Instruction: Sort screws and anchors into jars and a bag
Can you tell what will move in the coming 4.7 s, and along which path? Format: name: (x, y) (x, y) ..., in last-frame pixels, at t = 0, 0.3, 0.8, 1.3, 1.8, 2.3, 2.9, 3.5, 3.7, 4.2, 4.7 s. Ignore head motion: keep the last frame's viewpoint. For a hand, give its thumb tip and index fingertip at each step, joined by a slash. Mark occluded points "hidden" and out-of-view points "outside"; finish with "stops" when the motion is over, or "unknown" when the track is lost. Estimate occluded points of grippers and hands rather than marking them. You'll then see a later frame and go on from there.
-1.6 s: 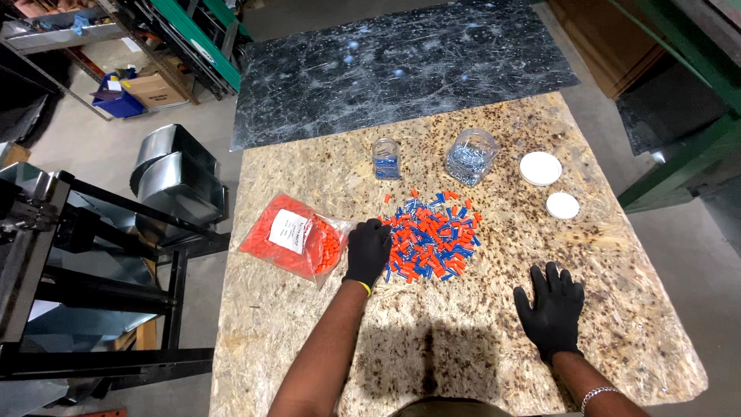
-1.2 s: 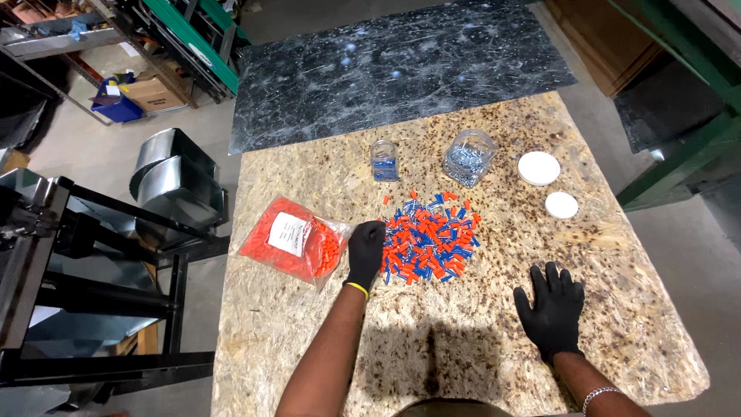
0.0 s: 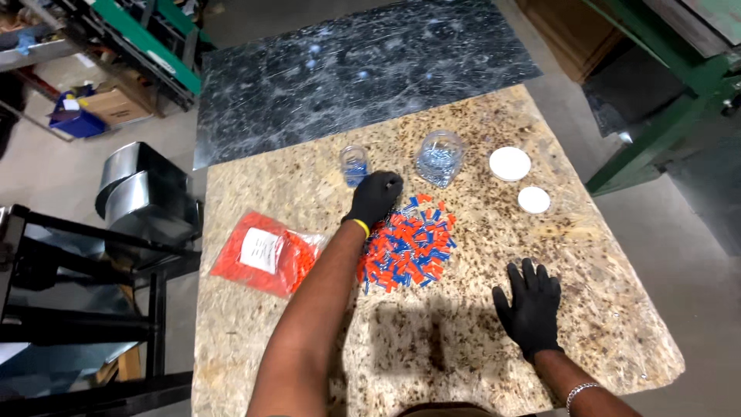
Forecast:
left hand: (401, 182)/(403, 185) (373, 202)/(374, 206) (382, 212)/(378, 208) (380, 210)/(381, 205) (404, 192)/(403, 188) (433, 141)/(433, 132) (347, 221)/(356, 228) (366, 242)/(366, 234) (366, 241)/(366, 236) (346, 232)/(350, 244) (388, 202)/(389, 214)

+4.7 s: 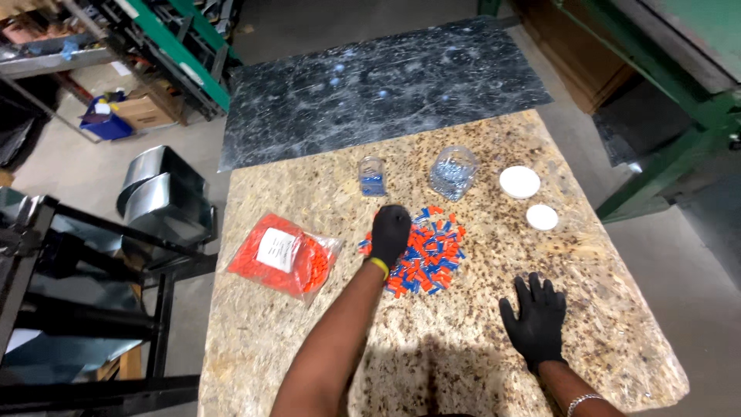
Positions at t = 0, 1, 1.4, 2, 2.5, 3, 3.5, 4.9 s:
small silver screw: hidden hidden hidden hidden hidden (380, 220) (428, 179) hidden
left hand: (400, 212)/(401, 223) (376, 210)/(380, 213) (370, 226)/(378, 222) (376, 227)/(380, 227) (373, 230)/(378, 227) (382, 225)/(385, 217) (426, 181)/(429, 175) (374, 217)/(370, 216)

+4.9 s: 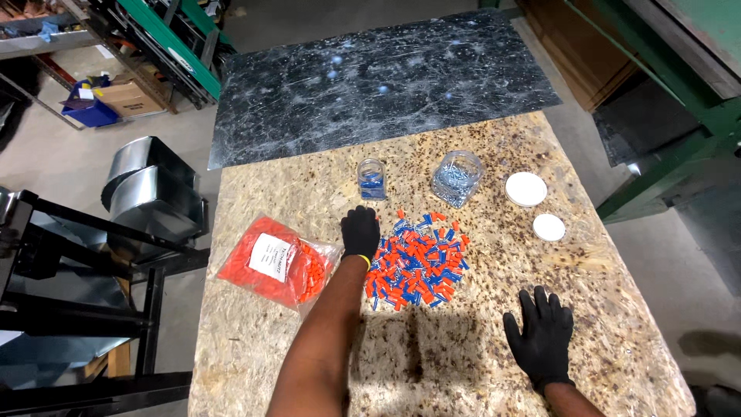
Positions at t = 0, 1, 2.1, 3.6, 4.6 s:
left hand: (375, 221)/(370, 219) (296, 253)/(295, 253) (371, 241)/(368, 244) (380, 217)/(381, 220) (380, 204)/(382, 207)

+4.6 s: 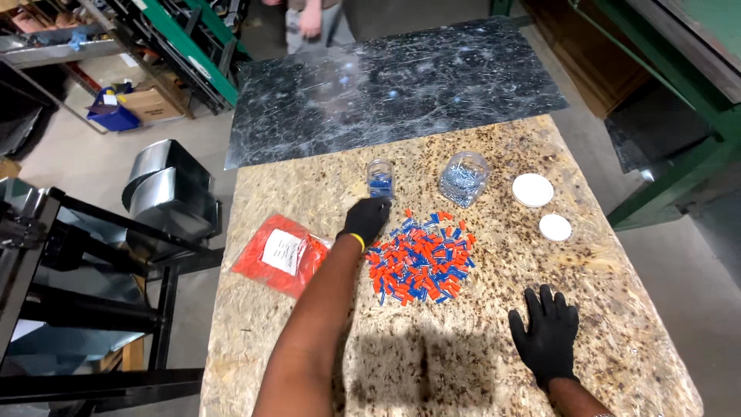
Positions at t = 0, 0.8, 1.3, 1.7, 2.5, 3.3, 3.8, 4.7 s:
left hand: (389, 202)/(390, 205) (386, 231)/(401, 225) (393, 233)/(392, 230) (376, 176)/(371, 174) (364, 312)/(365, 304) (338, 339)/(322, 318) (335, 336)/(309, 322) (282, 339)/(255, 336)
right hand: (512, 314)/(527, 291) (512, 314)/(527, 292) (512, 314)/(527, 291) (511, 315)/(527, 292) (511, 315)/(526, 295) (436, 232)/(433, 228) (408, 229)/(410, 228) (412, 211)/(416, 222)

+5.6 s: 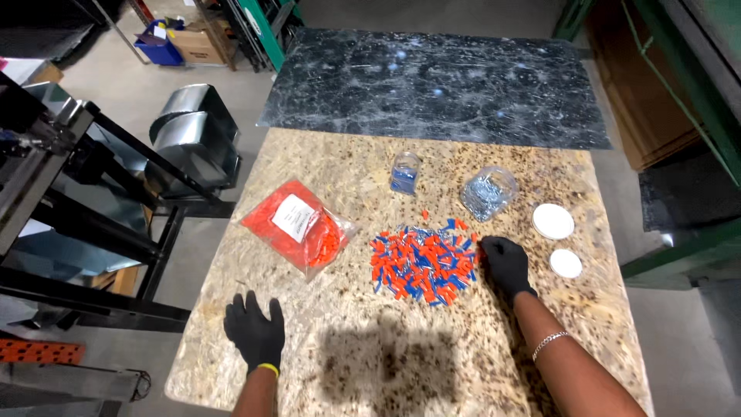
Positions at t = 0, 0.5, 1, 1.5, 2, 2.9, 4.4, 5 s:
blue plastic anchor: hidden hidden hidden hidden hidden (450, 222) (450, 214) (417, 166)
right hand: (484, 239)/(481, 249) (468, 253)/(463, 248) (447, 230)/(445, 224) (447, 238)/(448, 250) (456, 243)/(454, 252) (508, 180)/(511, 168) (450, 219)/(450, 216) (421, 166)/(422, 168)

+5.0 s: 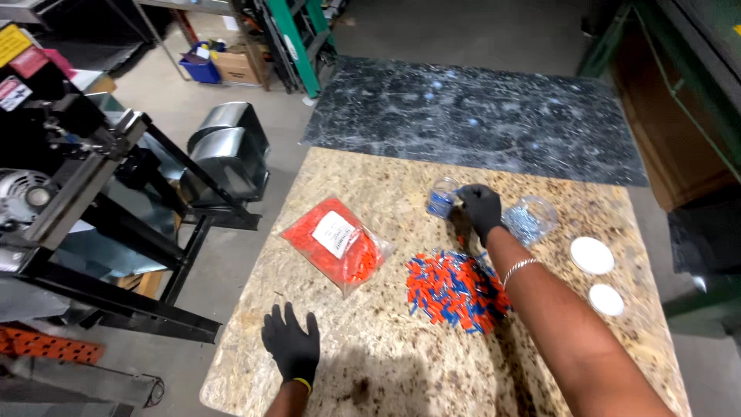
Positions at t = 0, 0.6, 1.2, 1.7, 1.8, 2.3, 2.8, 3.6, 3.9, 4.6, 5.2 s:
orange plastic anchor: hidden hidden hidden hidden (472, 271) (474, 272) (400, 266) hidden hidden hidden hidden
right hand: (460, 193)/(461, 195) (482, 217)/(481, 222) (481, 272)/(475, 276) (467, 276)/(466, 266) (469, 275)/(469, 273) (473, 273)/(470, 271) (401, 267)/(401, 266) (471, 242)/(471, 235) (522, 267)/(518, 261) (486, 284)/(485, 274) (491, 279)/(491, 283)

